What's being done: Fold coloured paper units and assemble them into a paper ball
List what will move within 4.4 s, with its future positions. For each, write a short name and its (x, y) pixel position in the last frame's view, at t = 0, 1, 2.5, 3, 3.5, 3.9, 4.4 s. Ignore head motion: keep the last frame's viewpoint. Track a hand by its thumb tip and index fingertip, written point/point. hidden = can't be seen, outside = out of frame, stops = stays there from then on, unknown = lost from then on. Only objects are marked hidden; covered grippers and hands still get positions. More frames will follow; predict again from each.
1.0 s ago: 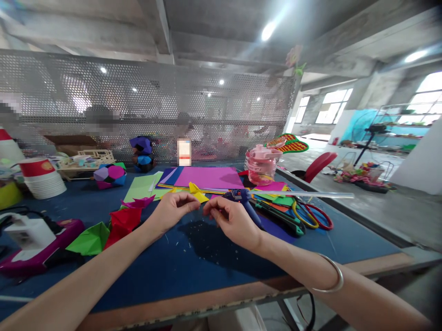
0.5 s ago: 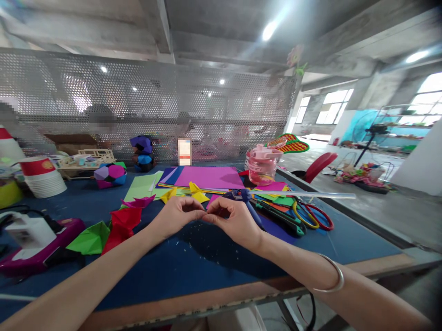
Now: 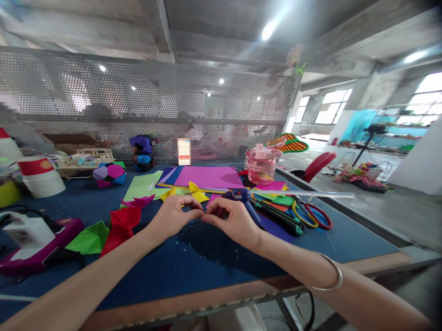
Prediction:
yellow folded paper unit: (169, 193) (179, 197) (187, 211) (199, 215) (202, 225) (202, 212) (200, 213)
yellow folded paper unit: (199, 196) (199, 196) (199, 196) (196, 193) (194, 191) (192, 189) (189, 204)
left hand: (202, 212)/(202, 214) (173, 188)/(177, 188) (194, 207)/(193, 205) (206, 201)/(205, 202) (198, 199)/(206, 196) (191, 194)/(196, 189) (193, 215)/(204, 203)
right hand: (200, 219)/(207, 218) (207, 221)/(199, 223) (214, 209)/(203, 205) (206, 219)/(204, 226) (212, 225)/(214, 230) (214, 214)/(214, 221) (213, 212)/(207, 209)

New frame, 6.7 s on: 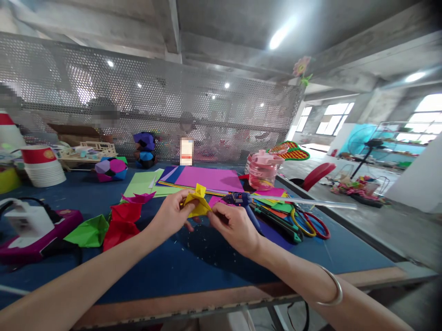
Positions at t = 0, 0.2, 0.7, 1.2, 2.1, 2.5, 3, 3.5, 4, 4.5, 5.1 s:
yellow folded paper unit: (198, 206) (197, 206) (196, 209) (195, 212) (201, 219) (202, 225) (203, 227) (202, 227) (202, 219) (204, 222) (205, 223)
left hand: (200, 202)/(201, 199) (202, 204)/(202, 206) (203, 210)/(204, 207) (209, 215)/(203, 207) (201, 219)/(204, 218) (201, 225)/(203, 220) (200, 224)/(202, 222) (199, 223)/(200, 220) (210, 212)/(205, 211) stops
right hand: (210, 213)/(213, 226) (209, 212)/(209, 215) (209, 210)/(204, 211) (207, 211)/(204, 210) (210, 214)/(213, 220) (206, 225)/(211, 222) (210, 225)/(214, 224) (210, 225)/(215, 226) (208, 214)/(210, 214) (213, 214)/(209, 217) (220, 217)/(207, 217)

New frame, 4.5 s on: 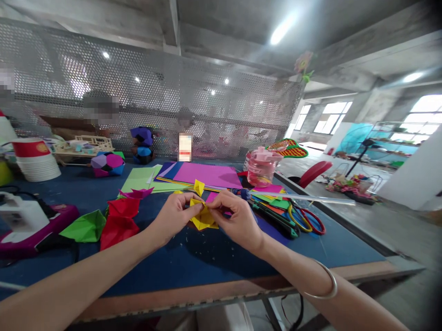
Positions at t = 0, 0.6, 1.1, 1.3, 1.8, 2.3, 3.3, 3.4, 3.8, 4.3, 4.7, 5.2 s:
yellow folded paper unit: (203, 217) (204, 218) (202, 222) (202, 226) (201, 227) (204, 213) (201, 220) (200, 220) (200, 222) stops
left hand: (209, 207)/(206, 208) (209, 208)/(205, 206) (204, 208)/(204, 211) (201, 210)/(202, 214) (203, 209)/(200, 217) (203, 203)/(201, 205) (203, 204)/(204, 205) (203, 205)/(203, 209) (199, 207)/(200, 210) (193, 206)/(198, 212) (197, 209)/(203, 214) (201, 207)/(200, 213)
right hand: (212, 209)/(208, 212) (219, 212)/(206, 212) (211, 212)/(213, 218) (212, 216)/(214, 221) (212, 216)/(214, 223) (206, 209)/(209, 209) (209, 209)/(206, 209) (209, 210)/(206, 211) (209, 214)/(204, 218) (201, 216)/(203, 213) (206, 215)/(210, 221) (208, 214)/(203, 215)

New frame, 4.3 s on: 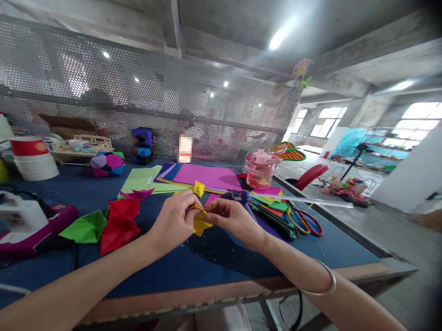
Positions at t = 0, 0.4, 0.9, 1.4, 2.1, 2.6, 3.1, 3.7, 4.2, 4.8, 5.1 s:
yellow folded paper unit: (200, 222) (203, 225) (201, 225) (202, 226) (206, 227) (203, 199) (203, 215) (204, 218) (203, 219) (204, 223) (205, 223)
left hand: (195, 208)/(200, 213) (199, 211)/(204, 215) (202, 208)/(201, 214) (200, 214)/(204, 214) (201, 212)/(206, 218) (196, 196)/(192, 193) (206, 203)/(207, 204) (206, 206)/(207, 206) (201, 205)/(204, 208) (202, 210)/(205, 211) (203, 211)/(206, 214)
right hand: (203, 217)/(204, 214) (207, 216)/(212, 222) (209, 215)/(204, 216) (210, 215)/(209, 219) (211, 213)/(210, 220) (209, 203)/(212, 204) (213, 209)/(210, 208) (215, 212)/(211, 213) (208, 207)/(208, 214) (212, 210)/(208, 213) (215, 212)/(213, 216)

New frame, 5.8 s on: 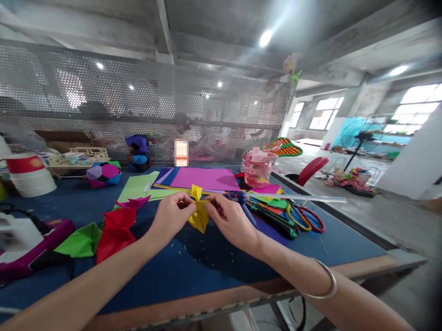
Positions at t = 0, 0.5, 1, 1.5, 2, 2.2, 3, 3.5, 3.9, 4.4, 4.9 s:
yellow folded paper unit: (199, 215) (199, 211) (201, 222) (197, 218) (190, 210) (188, 209) (186, 208) (187, 210) (187, 211) (185, 210) (184, 207)
dark blue hot glue gun: (237, 198) (237, 198) (237, 198) (237, 198) (238, 198) (236, 198) (219, 210) (217, 216) (216, 215) (216, 215) (225, 201)
left hand: (196, 206)/(194, 208) (198, 213)/(200, 201) (201, 219)/(204, 217) (202, 214)/(201, 211) (194, 205)/(194, 204) (190, 204)/(191, 204) (186, 207)/(188, 207) (187, 209)/(189, 208) (187, 210)/(190, 210) (187, 208)/(189, 208) (186, 205)/(187, 205)
right hand: (207, 205)/(203, 205) (208, 207)/(205, 206) (206, 209)/(204, 212) (225, 213)/(220, 214) (233, 208)/(239, 208) (232, 206)/(240, 212) (214, 217)/(215, 213) (212, 221)/(215, 219) (213, 221)/(216, 220) (213, 221)/(214, 219) (220, 207)/(223, 207)

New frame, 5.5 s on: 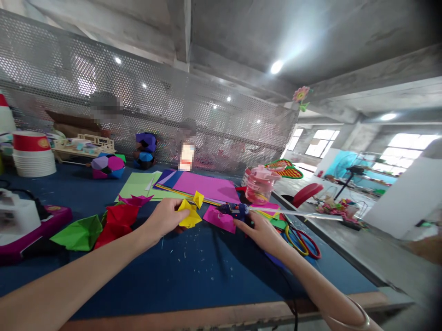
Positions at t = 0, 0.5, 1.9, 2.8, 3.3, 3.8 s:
yellow folded paper unit: (189, 214) (192, 217) (195, 230) (196, 229) (195, 233) (197, 217)
left hand: (191, 212)/(193, 211) (198, 216)/(198, 214) (195, 227)/(194, 231) (197, 223)/(194, 228) (199, 222)/(201, 224) (194, 207)/(194, 207)
right hand: (234, 218)/(242, 224) (243, 240)/(246, 252) (205, 226)/(203, 228) (206, 226)/(207, 233) (207, 228)/(205, 234) (199, 221)/(202, 229)

